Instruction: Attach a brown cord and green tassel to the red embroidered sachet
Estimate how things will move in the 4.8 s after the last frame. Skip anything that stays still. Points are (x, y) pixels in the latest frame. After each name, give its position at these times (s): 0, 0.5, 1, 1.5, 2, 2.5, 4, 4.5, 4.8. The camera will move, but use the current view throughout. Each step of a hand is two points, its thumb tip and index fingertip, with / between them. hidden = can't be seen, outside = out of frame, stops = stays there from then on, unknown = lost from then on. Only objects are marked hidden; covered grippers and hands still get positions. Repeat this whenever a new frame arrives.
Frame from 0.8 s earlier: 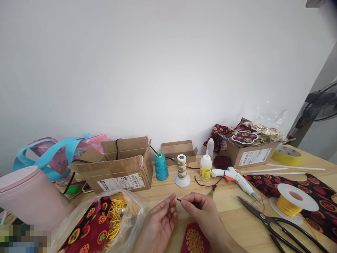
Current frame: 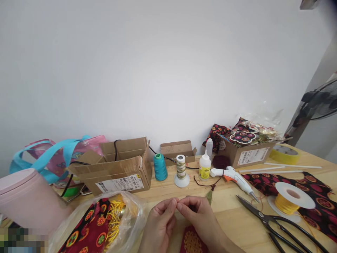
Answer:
red embroidered sachet with brown cord: (193, 242) (194, 234) (193, 232) (194, 241) (194, 243) (195, 244) (195, 243) stops
left hand: (176, 201)/(179, 202) (178, 200)/(178, 199) (177, 200)/(177, 208) (171, 202)/(171, 191) (174, 197)/(174, 188) (177, 198)/(178, 188) (178, 201)/(177, 198) (177, 201)/(174, 196) (177, 202)/(174, 196)
right hand: (177, 203)/(174, 209) (178, 202)/(175, 199) (178, 204)/(176, 204) (179, 202)/(178, 207) (181, 204)/(179, 210) (181, 204)/(179, 209) (182, 201)/(181, 206) (183, 202)/(181, 205) (182, 201)/(179, 202)

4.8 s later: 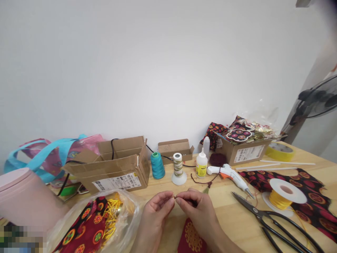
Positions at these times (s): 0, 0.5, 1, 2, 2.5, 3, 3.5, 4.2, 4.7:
left hand: (173, 199)/(170, 194) (175, 199)/(172, 193) (175, 199)/(172, 194) (169, 199)/(171, 194) (175, 200)/(177, 199) (172, 197)/(176, 194) (173, 198)/(175, 201) (174, 198)/(177, 195) (177, 200)/(181, 201)
right hand: (178, 199)/(175, 199) (178, 198)/(177, 204) (177, 197)/(176, 205) (177, 194)/(176, 206) (179, 193)/(183, 214) (177, 196)/(173, 205) (175, 198)/(171, 203) (176, 197)/(171, 204) (179, 197)/(173, 195)

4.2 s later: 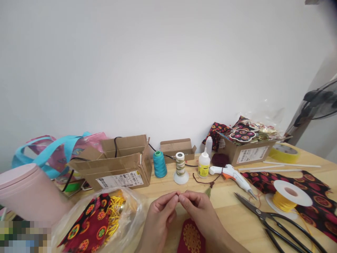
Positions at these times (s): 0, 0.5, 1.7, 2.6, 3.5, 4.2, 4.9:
glue bottle with yellow label: (204, 165) (204, 165) (204, 165) (202, 166) (197, 186) (206, 182) (217, 169)
left hand: (177, 197)/(180, 194) (179, 199)/(184, 200) (182, 202)/(182, 205) (177, 200)/(179, 200) (176, 197)/(179, 196) stops
right hand: (179, 196)/(174, 203) (181, 195)/(176, 193) (189, 183)/(183, 198) (199, 168)/(202, 158) (205, 180)/(192, 179) (206, 191)/(202, 174) (225, 161)/(218, 161)

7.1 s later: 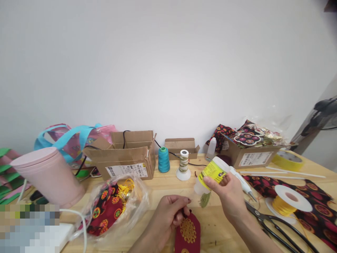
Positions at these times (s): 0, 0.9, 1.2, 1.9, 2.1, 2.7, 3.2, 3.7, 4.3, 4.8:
red embroidered sachet with brown cord: (188, 233) (188, 227) (187, 214) (187, 213) (186, 216) (185, 227) (186, 238) (183, 236) (188, 236) (188, 236)
glue bottle with yellow label: (211, 176) (231, 161) (211, 162) (206, 165) stops
left hand: (189, 198)/(190, 205) (187, 196)/(189, 202) (185, 192)/(188, 199) (181, 190)/(185, 200) (181, 190)/(186, 203) (186, 197)/(190, 210) (193, 196)/(194, 205) (185, 193)/(189, 202) (191, 191)/(193, 203) (190, 190)/(192, 197)
right hand: (204, 177)/(207, 171) (238, 156)/(230, 157) (215, 154)/(209, 156) (192, 175)/(191, 181) (179, 189)/(175, 190) (179, 189)/(186, 198) (185, 190)/(188, 196) (183, 194)/(182, 190) (194, 178)/(185, 182) (195, 177)/(186, 182)

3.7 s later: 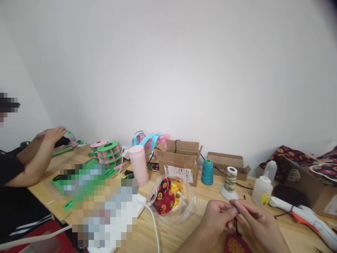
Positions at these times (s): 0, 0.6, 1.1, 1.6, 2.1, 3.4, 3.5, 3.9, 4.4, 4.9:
red embroidered sachet with brown cord: (236, 246) (243, 248) stops
left hand: (238, 206)/(242, 218) (244, 207)/(247, 221) (243, 205)/(246, 214) (234, 195)/(238, 200) (239, 202)/(245, 209) (226, 201)/(226, 190) (224, 198)/(224, 190) (224, 198)/(227, 195) (225, 194)/(227, 195) (229, 198)/(231, 198)
right hand: (236, 205)/(234, 203) (248, 194)/(237, 196) (250, 194)/(238, 196) (243, 196)/(237, 188) (239, 210)/(237, 204) (236, 200)/(231, 204) (236, 201)/(231, 205) (235, 203)/(230, 204) (238, 203)/(234, 207) (238, 207)/(241, 217)

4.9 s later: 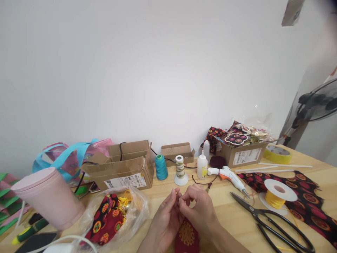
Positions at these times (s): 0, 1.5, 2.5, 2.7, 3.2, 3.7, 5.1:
left hand: (176, 192)/(178, 190) (176, 192)/(178, 191) (176, 192)/(178, 192) (176, 192)/(178, 192) (175, 192)/(178, 192) (176, 191)/(179, 189) (171, 190)/(171, 180)
right hand: (183, 197)/(185, 205) (182, 199)/(181, 205) (178, 194)/(180, 202) (178, 194)/(179, 202) (179, 193)/(178, 200) (180, 191)/(177, 195) (180, 192)/(180, 196)

